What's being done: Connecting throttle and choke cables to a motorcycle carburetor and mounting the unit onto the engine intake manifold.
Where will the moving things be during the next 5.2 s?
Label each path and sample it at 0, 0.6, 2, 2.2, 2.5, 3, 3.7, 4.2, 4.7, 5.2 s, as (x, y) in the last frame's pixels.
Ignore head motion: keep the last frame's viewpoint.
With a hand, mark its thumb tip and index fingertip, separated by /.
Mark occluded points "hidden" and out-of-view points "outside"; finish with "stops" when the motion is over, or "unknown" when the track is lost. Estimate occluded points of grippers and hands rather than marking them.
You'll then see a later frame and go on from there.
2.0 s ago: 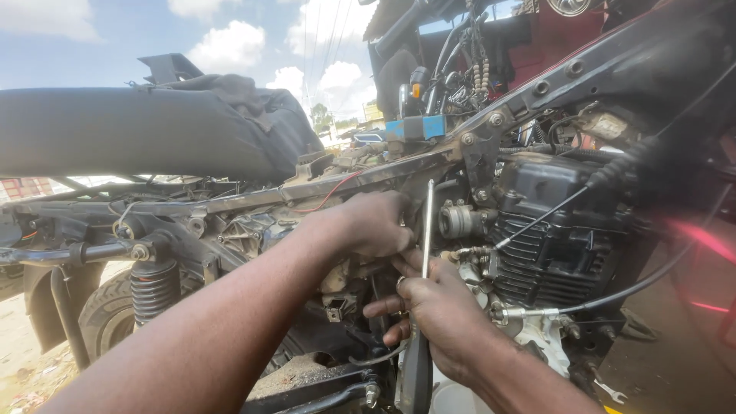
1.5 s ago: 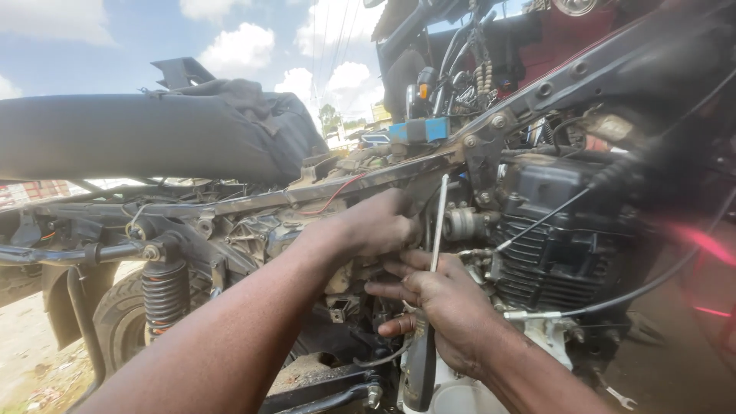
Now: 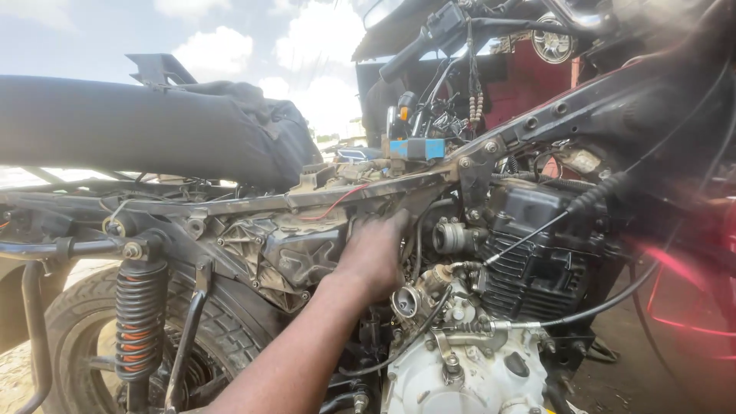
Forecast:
metal carburetor: (435, 299) (435, 299) hidden hidden (442, 298) (424, 282) (432, 298) (434, 294) (424, 281) (424, 271)

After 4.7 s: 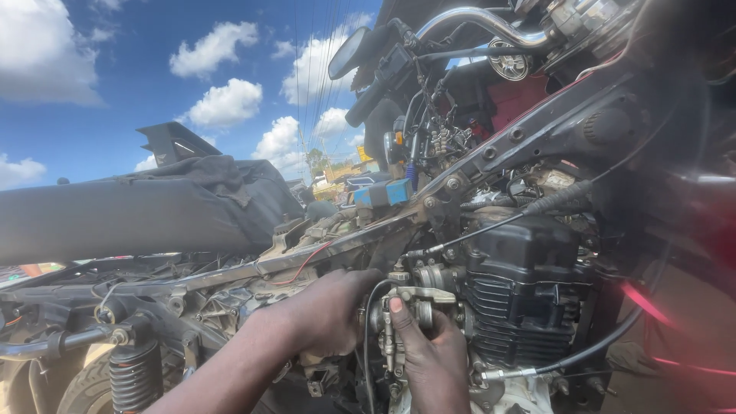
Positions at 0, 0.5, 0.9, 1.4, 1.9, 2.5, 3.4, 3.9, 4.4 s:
metal carburetor: (406, 320) (401, 312) (399, 311) (398, 310) (392, 309) (386, 316) stops
left hand: (364, 325)/(385, 283) (329, 317)/(372, 290) (339, 321)/(346, 312) (350, 317)/(355, 306) (358, 311)/(347, 312) (361, 313)/(352, 307) (360, 310)/(353, 310) (339, 312)/(353, 302) (339, 314)/(351, 300)
right hand: (394, 298)/(391, 306) (403, 273)/(382, 292) (392, 280)/(391, 303) (413, 276)/(410, 301) (405, 279)/(399, 300) (396, 299)/(396, 286) (376, 300)/(383, 290) (379, 302)/(387, 290) (383, 294)/(379, 309)

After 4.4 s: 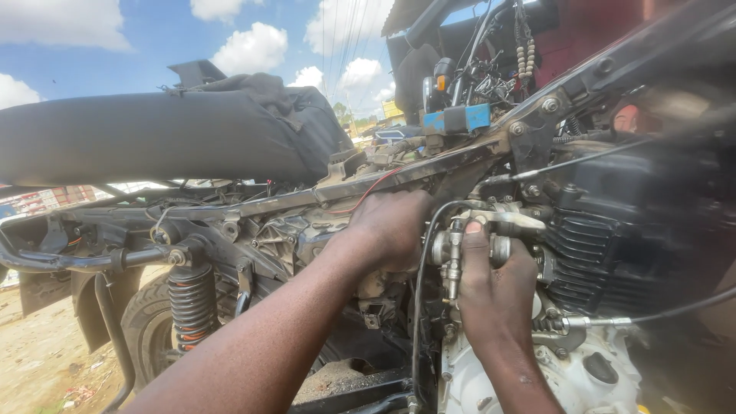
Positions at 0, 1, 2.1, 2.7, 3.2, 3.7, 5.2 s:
metal carburetor: (467, 251) (467, 235) (468, 240) (470, 239) (471, 246) (469, 244) (466, 243)
left hand: (411, 246)/(421, 233) (416, 239)/(424, 233) (417, 228)/(422, 227) (419, 237)/(424, 236) (423, 228)/(414, 250) (419, 240)/(413, 240) (419, 236)/(412, 248)
right hand: (474, 222)/(461, 241) (475, 191)/(468, 219) (479, 202)/(471, 228) (477, 206)/(459, 236) (480, 212)/(458, 244) (479, 200)/(469, 242) (476, 207)/(464, 226)

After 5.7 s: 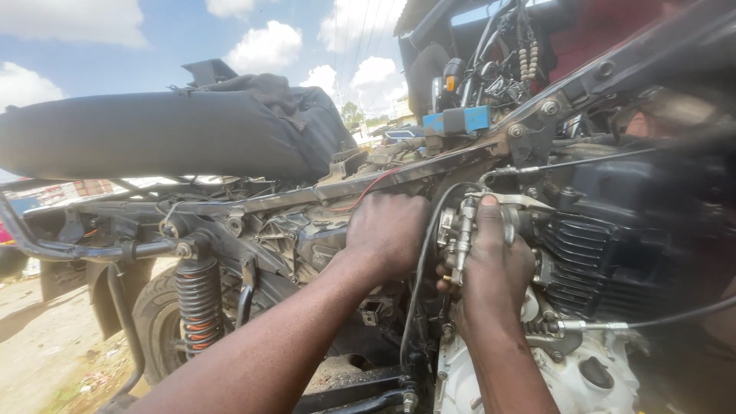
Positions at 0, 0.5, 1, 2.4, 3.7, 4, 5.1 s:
metal carburetor: (475, 237) (474, 250) (463, 238) (464, 250) (465, 254) (461, 249) (458, 242)
left hand: (420, 230)/(411, 243) (422, 231)/(412, 246) (423, 233)/(410, 246) (392, 242)/(436, 233) (413, 250)/(448, 217) (408, 250)/(434, 228) (399, 243)/(437, 232)
right hand: (485, 200)/(454, 232) (475, 217)/(462, 246) (474, 200)/(457, 233) (471, 215)/(440, 232) (469, 238)/(451, 218) (462, 230)/(445, 222) (455, 214)/(441, 229)

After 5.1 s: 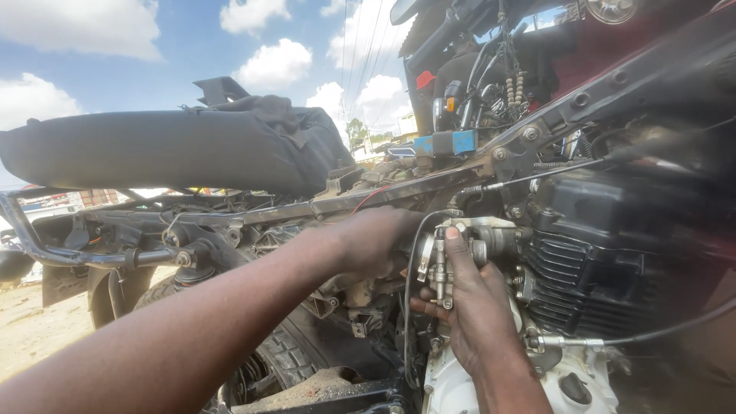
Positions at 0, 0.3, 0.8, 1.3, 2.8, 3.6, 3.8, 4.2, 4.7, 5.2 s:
metal carburetor: (452, 258) (450, 264) (447, 261) (453, 265) (473, 285) (460, 286) (455, 287) (453, 278) (447, 279) (444, 284)
left hand: (396, 257)/(433, 248) (420, 261)/(434, 242) (431, 264)/(412, 270) (422, 273)/(426, 271) (423, 262)/(422, 250) (409, 255)/(433, 226) (417, 254)/(422, 236) (409, 250)/(418, 253) (406, 248)/(414, 245) (405, 257)/(415, 234)
right hand: (449, 231)/(437, 245) (446, 232)/(431, 250) (443, 229)/(419, 251) (451, 235)/(433, 253) (494, 267)/(474, 251) (484, 279)/(462, 260) (481, 284)/(467, 263) (474, 273)/(454, 248) (470, 271)/(451, 252) (470, 277)/(443, 252)

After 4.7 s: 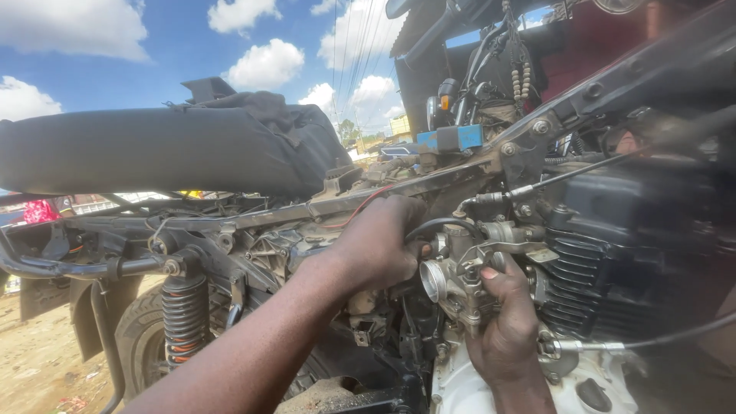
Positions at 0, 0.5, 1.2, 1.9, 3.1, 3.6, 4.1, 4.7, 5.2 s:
metal carburetor: (462, 281) (460, 286) (450, 286) (464, 289) (450, 295) (451, 291) (455, 297) (448, 297) (436, 293)
left hand: (417, 248)/(425, 245) (417, 258)/(425, 234) (418, 252)/(433, 244) (400, 262)/(437, 231) (427, 258)/(446, 235) (435, 250)/(449, 236) (437, 257)/(440, 255) (419, 264)/(417, 262) (407, 241)/(454, 239)
right hand: (486, 271)/(465, 252) (488, 279)/(458, 252) (476, 282)/(460, 260) (499, 279)/(471, 258) (487, 302)/(481, 286) (484, 300)/(467, 267) (491, 304)/(469, 261) (484, 299)/(461, 268) (472, 295)/(459, 248)

